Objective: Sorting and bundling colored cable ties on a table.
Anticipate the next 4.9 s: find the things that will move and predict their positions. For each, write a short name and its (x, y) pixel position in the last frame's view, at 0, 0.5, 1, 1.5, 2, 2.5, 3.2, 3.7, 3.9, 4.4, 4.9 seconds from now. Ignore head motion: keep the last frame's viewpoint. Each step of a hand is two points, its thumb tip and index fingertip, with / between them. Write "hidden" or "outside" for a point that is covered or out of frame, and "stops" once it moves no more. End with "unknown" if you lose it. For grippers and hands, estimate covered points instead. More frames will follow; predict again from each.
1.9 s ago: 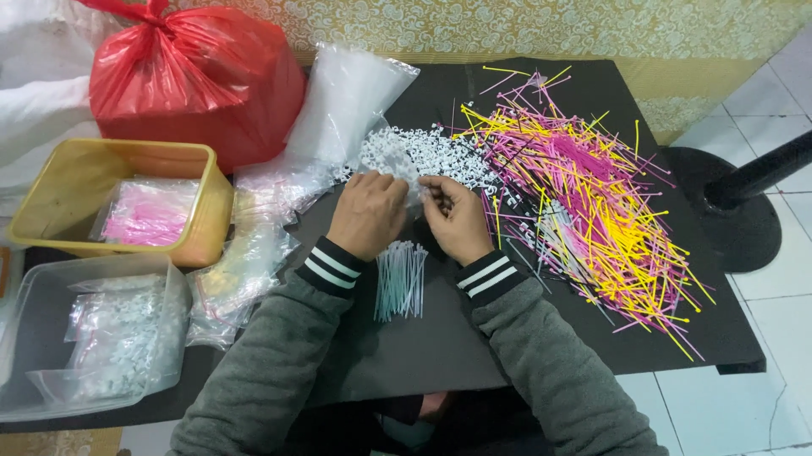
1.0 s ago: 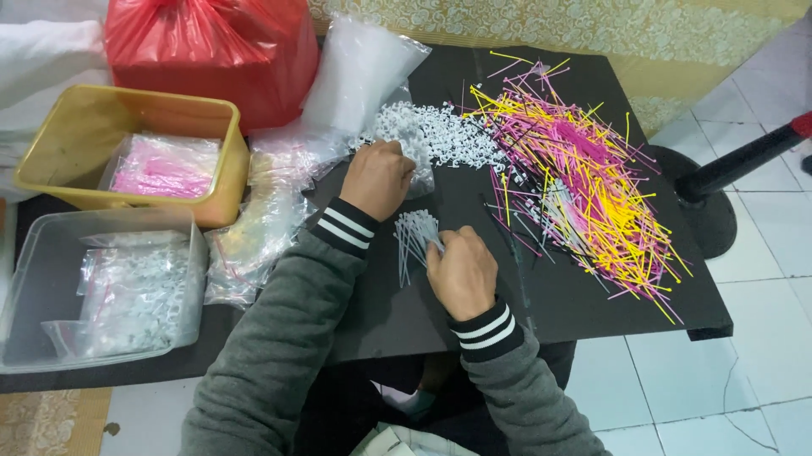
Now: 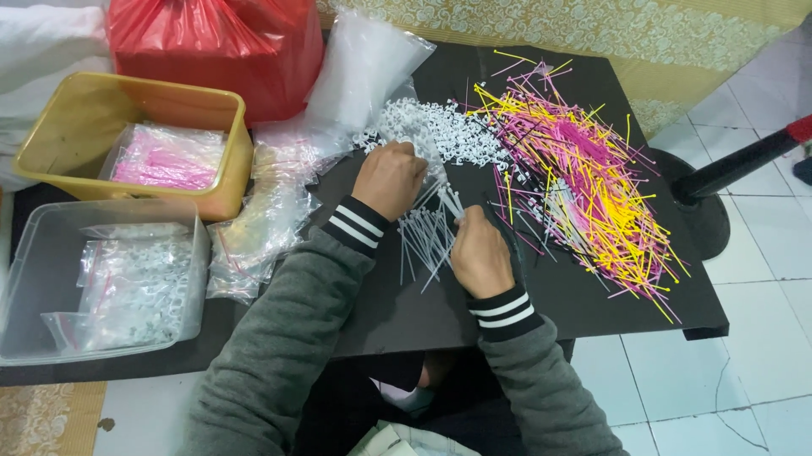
left hand: (417, 169)/(422, 171) (421, 174)/(425, 176) (421, 162)/(430, 160) (430, 167)/(440, 164) (435, 175)/(444, 171) (432, 171)/(440, 163) (431, 166)/(438, 159) (427, 156)/(435, 147) (428, 157)/(436, 149) (421, 153)/(429, 144) (425, 157)/(435, 150)
right hand: (467, 220)/(461, 228) (464, 211)/(458, 221) (455, 213)/(454, 229) (458, 208)/(451, 221) (451, 191)/(443, 195) (438, 227)/(456, 232) (448, 209)/(458, 204) (448, 204)/(447, 202) (440, 189)/(441, 180) (448, 219)/(456, 212) (441, 192)/(443, 188)

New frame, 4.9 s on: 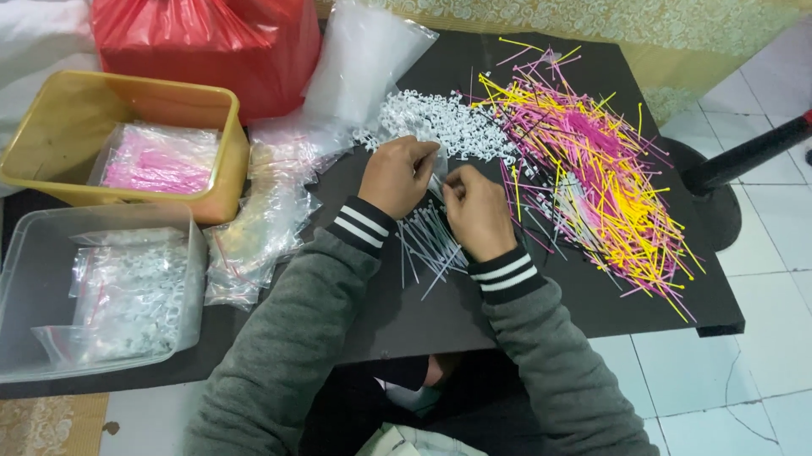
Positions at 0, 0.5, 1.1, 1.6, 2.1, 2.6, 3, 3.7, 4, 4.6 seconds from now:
bunch of white cable ties: (429, 237) (429, 237) (429, 237) (429, 237) (429, 237) (440, 240) (436, 237) (436, 225) (445, 230) (457, 228)
left hand: (428, 153)/(438, 145) (427, 144)/(434, 137) (425, 143)/(431, 134) (423, 144)/(431, 132) (418, 141)/(427, 131) (418, 143)/(428, 135) (420, 141)/(428, 133) (417, 142)/(426, 135) (417, 144)/(426, 137) (431, 187)/(443, 179)
right hand: (445, 189)/(447, 185) (442, 210)/(447, 207) (454, 217)/(455, 218) (449, 195)/(452, 189) (445, 269)/(482, 249) (450, 277)/(454, 281) (416, 263)/(477, 206) (454, 243)/(457, 238) (464, 240)/(464, 239) (475, 233)/(473, 238)

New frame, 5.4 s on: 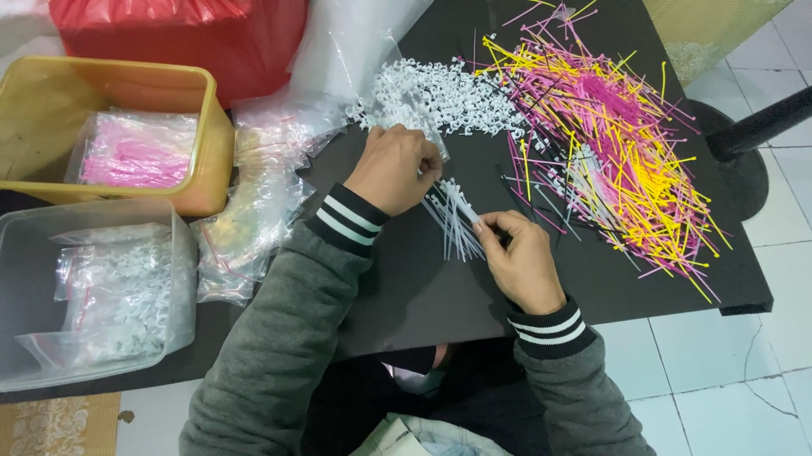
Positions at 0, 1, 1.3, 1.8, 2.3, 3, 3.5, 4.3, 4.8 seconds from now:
bunch of white cable ties: (457, 217) (463, 228) (472, 238) (454, 232) (454, 230) (458, 229) (451, 224) stops
left hand: (428, 174)/(434, 171) (440, 164)/(441, 164) (455, 217)/(458, 208) (414, 241)/(409, 227) (436, 245)/(414, 224) (438, 265)/(417, 194) (429, 264)/(400, 195) (420, 231)/(416, 208) (421, 220)/(423, 193)
right hand: (479, 223)/(475, 227) (489, 196)/(483, 206) (469, 190)/(465, 208) (497, 199)/(504, 202) (467, 206)/(465, 202) (486, 269)/(501, 234) (483, 218)/(490, 207) (487, 252)/(483, 241) (490, 257)/(491, 246)

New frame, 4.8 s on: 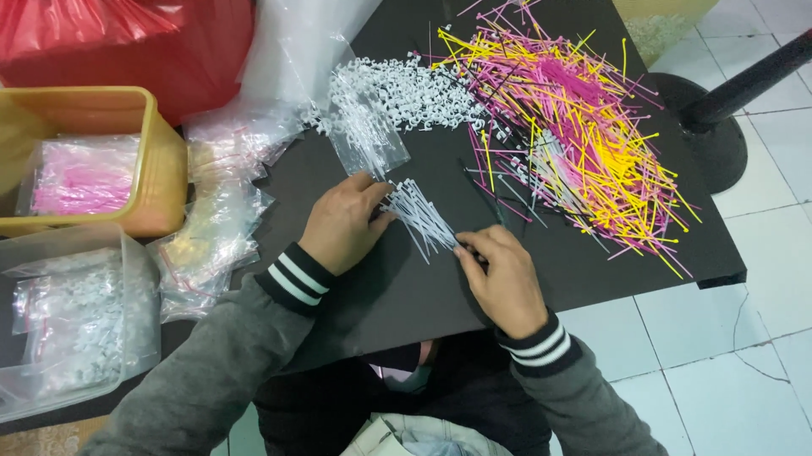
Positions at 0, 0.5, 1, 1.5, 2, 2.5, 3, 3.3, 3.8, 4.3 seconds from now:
bunch of white cable ties: (420, 215) (419, 214) (413, 205) (420, 206) (410, 203) (405, 199) (404, 202) (415, 206) (422, 204) (391, 178)
left hand: (387, 217)/(387, 189) (388, 217)/(387, 196) (371, 192)/(365, 160) (377, 182)/(364, 147) (367, 162)/(371, 159) (380, 171)/(381, 162) (374, 171)/(377, 166) (361, 163)/(366, 155) (357, 155)/(361, 149) (365, 163)/(368, 154)
right hand: (459, 248)/(459, 237) (410, 239)/(446, 201) (429, 214)/(432, 210) (433, 201)/(431, 202) (415, 195)/(413, 195) (395, 173)/(398, 171) (397, 184)/(397, 178) (415, 232)/(449, 200) (452, 222)/(456, 227) (411, 189)/(414, 189)

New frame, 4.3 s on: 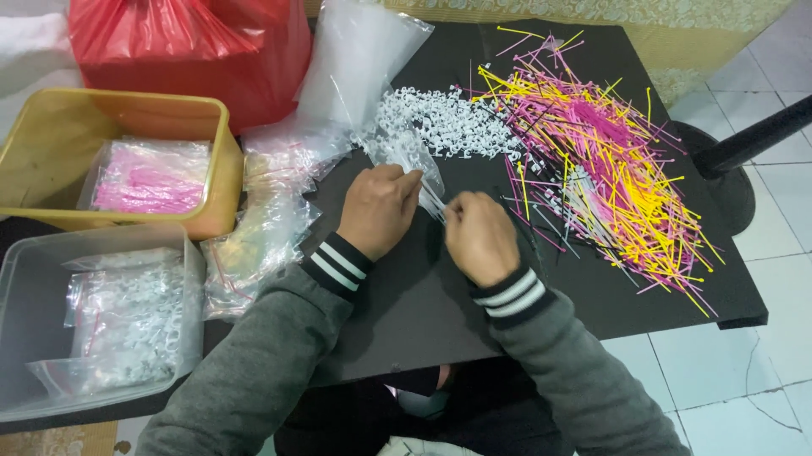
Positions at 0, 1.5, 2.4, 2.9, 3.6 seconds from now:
bunch of white cable ties: (433, 200) (430, 199) (423, 195) (416, 194) (422, 200)
single white cable tie: hidden (457, 229) (468, 231) (456, 224) (474, 254)
left hand: (414, 184)/(417, 176) (408, 175)/(411, 169) (405, 173)/(409, 169) (400, 168)/(404, 162) (408, 179)/(413, 174)
right hand: (452, 212)/(453, 212) (472, 237)/(471, 239) (493, 242)/(492, 237) (461, 227)/(464, 216) (478, 303)/(492, 266)

